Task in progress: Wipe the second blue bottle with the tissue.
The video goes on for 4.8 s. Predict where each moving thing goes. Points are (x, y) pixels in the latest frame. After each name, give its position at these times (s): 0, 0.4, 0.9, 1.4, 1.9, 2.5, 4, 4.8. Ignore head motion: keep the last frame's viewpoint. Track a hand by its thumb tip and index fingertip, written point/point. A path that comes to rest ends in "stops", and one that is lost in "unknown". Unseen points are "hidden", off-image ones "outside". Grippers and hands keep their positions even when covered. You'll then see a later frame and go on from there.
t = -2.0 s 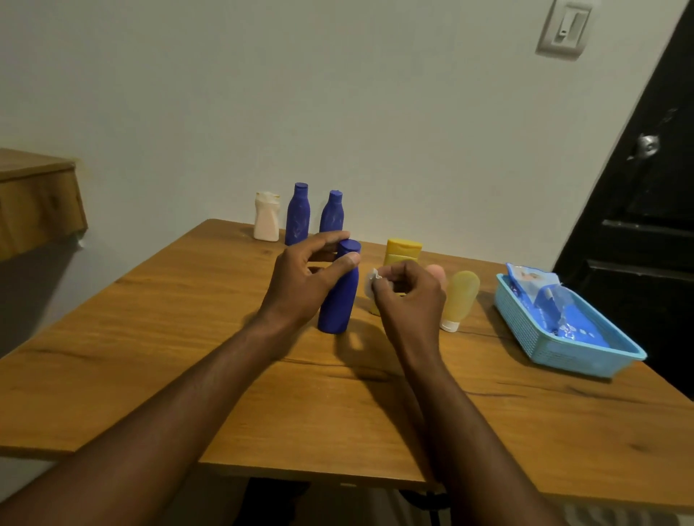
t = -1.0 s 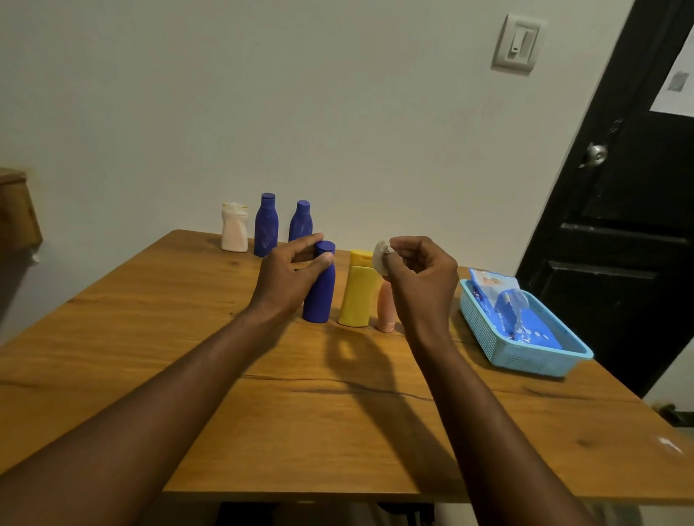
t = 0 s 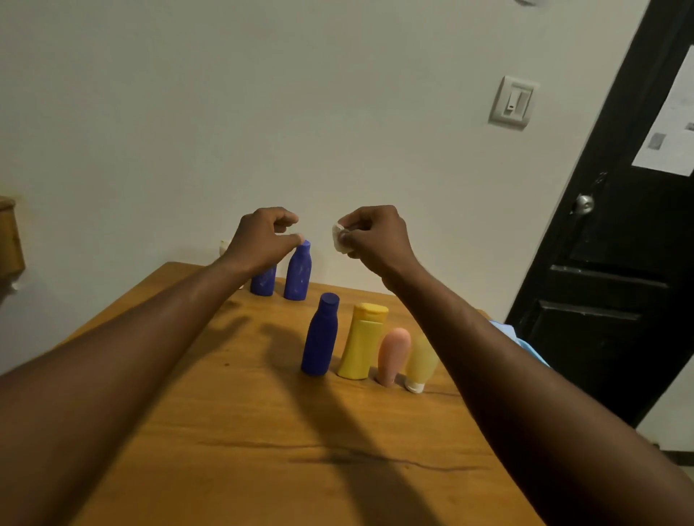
blue plastic bottle: (298, 272) (298, 272) (297, 271) (283, 257) (253, 345) (275, 460) (271, 463) (281, 450)
crumpled white tissue: (339, 237) (323, 236) (318, 238) (303, 223) (282, 293) (309, 407) (285, 396) (266, 446)
left hand: (301, 235)/(294, 215) (308, 238)/(305, 222) (309, 245)/(303, 244) (297, 224)/(291, 225) (276, 290)/(274, 277) (305, 358)/(307, 342) (299, 340)/(302, 342) (296, 347)/(301, 338)
right hand: (345, 236)/(341, 226) (329, 236)/(325, 232) (326, 235)/(319, 234) (311, 222)/(306, 214) (288, 292)/(281, 288) (311, 428)/(306, 411) (269, 450)/(278, 411) (260, 479)/(261, 443)

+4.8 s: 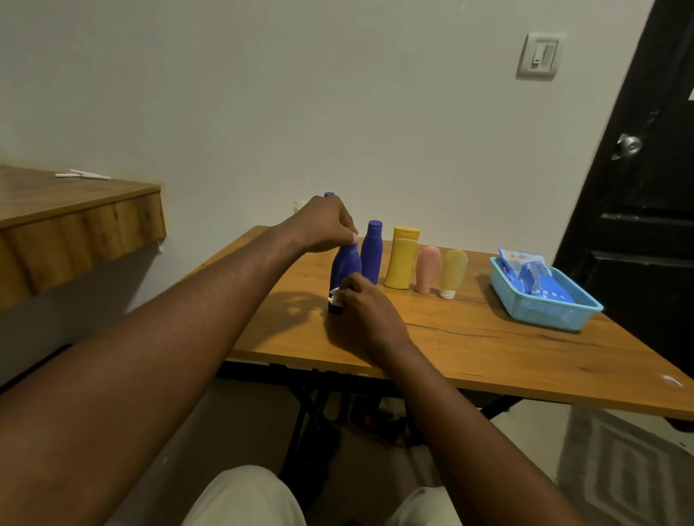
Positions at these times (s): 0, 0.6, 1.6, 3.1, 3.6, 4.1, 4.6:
crumpled white tissue: (335, 295) (333, 306) (337, 272) (359, 263) (346, 261) (358, 279) (319, 311)
right hand: (332, 312)/(332, 294) (331, 311)/(334, 301) (334, 311)/(327, 282) (359, 279)/(358, 259) (354, 273)/(354, 257) (359, 278)/(359, 275) (320, 317)/(319, 311)

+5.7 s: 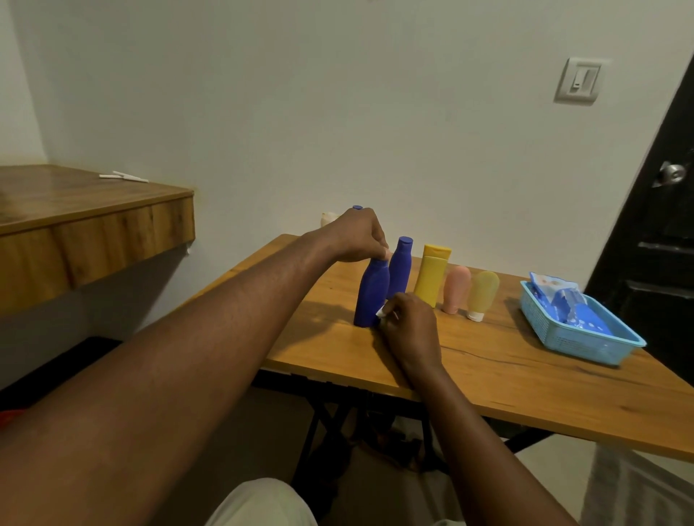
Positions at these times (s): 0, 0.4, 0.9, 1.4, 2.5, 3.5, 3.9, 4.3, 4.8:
crumpled white tissue: (383, 311) (372, 304) (362, 293) (348, 297) (364, 283) (388, 280) (385, 274) (379, 275) (371, 318)
right hand: (380, 313)/(381, 310) (371, 313)/(377, 302) (363, 317)/(363, 294) (354, 324)/(349, 298) (365, 296)/(365, 282) (390, 290)/(392, 280) (388, 283)/(388, 272) (390, 274)/(397, 263) (377, 310)/(383, 304)

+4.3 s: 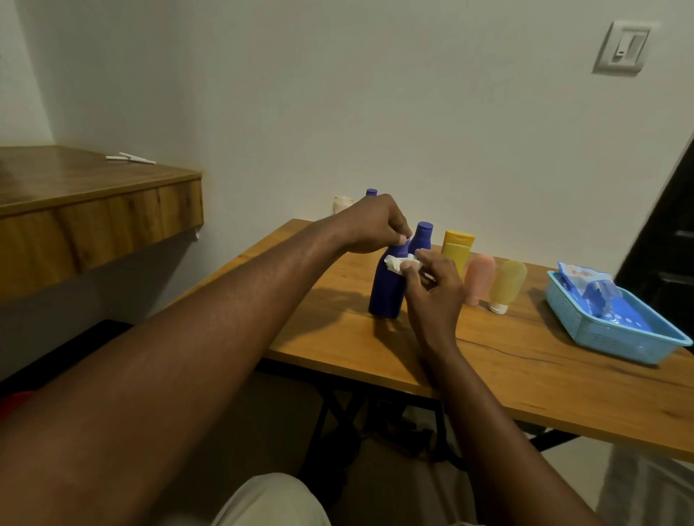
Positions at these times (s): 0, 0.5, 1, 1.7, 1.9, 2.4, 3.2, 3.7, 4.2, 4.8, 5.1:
crumpled white tissue: (398, 264) (388, 309) (387, 308) (410, 273) (404, 295) (411, 283) (409, 270) (402, 277) (403, 266) (401, 252) (401, 251)
right hand: (410, 262)/(417, 250) (395, 300)/(401, 294) (390, 304)/(401, 300) (414, 274)/(415, 267) (403, 294)/(405, 288) (408, 287)/(408, 277) (417, 269)/(424, 260) (410, 280)/(408, 269) (404, 277)/(405, 268) (390, 281)/(404, 249) (382, 290)/(401, 246)

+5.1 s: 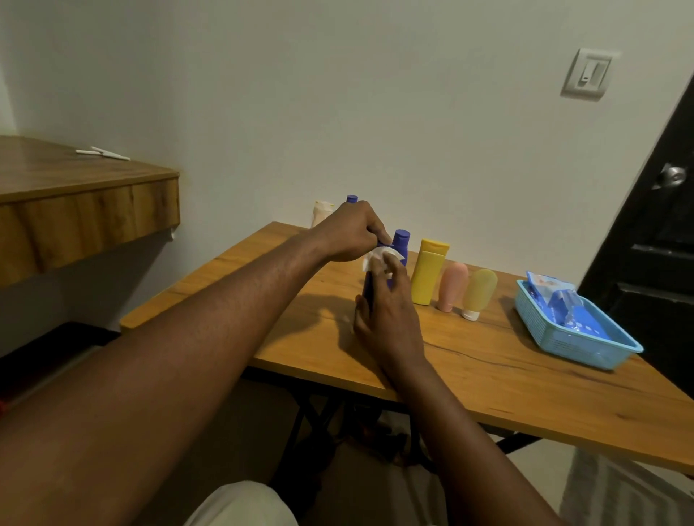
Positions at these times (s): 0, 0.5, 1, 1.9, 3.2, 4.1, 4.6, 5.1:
crumpled white tissue: (378, 258) (382, 259) (389, 263) (395, 270) (394, 273) (402, 277) (393, 267) (404, 263)
left hand: (367, 241)/(388, 239) (366, 241)/(389, 239) (366, 243)/(390, 239) (384, 246)/(395, 245) (395, 248)/(393, 244) (392, 248)/(394, 246) (386, 245)/(391, 244) (396, 241)/(389, 244)
right hand: (359, 296)/(378, 253) (362, 292)/(387, 252) (365, 291)/(387, 260) (362, 286)/(394, 254) (366, 290)/(386, 267) (381, 288)/(392, 270) (383, 281)/(397, 256) (368, 280)/(389, 262)

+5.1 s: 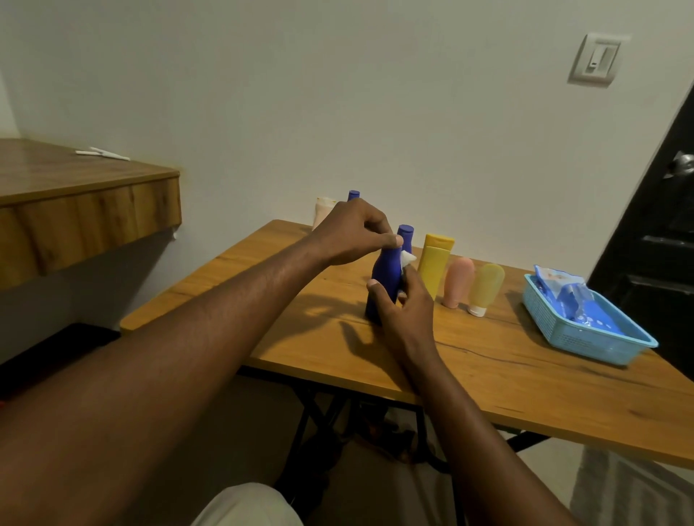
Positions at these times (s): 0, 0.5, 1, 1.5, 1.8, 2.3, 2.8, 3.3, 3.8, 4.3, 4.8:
blue plastic bottle: (386, 278) (388, 279) (390, 280) (392, 282) (390, 288) (394, 290) (391, 291) (390, 290) (390, 291) (391, 282) (389, 288)
crumpled white tissue: (408, 259) (409, 262) (408, 269) (413, 263) (416, 259) (408, 282) (406, 291) (404, 301) (403, 310) (368, 314) (380, 321)
left hand: (399, 236)/(392, 240) (399, 243)/(397, 239) (397, 244)/(399, 243) (406, 248)/(401, 247) (405, 248)/(406, 248) (406, 249)/(407, 246) (410, 250)/(406, 248) (410, 253)/(404, 250) stops
right hand: (371, 277)/(392, 258) (371, 279)/(392, 263) (365, 288)/(384, 273) (374, 281)/(382, 275) (392, 270)/(401, 261) (420, 266)/(393, 293) (414, 269)/(392, 304) (402, 273)/(382, 309) (405, 312)/(404, 301) (371, 318)/(372, 309) (379, 322)/(383, 319)

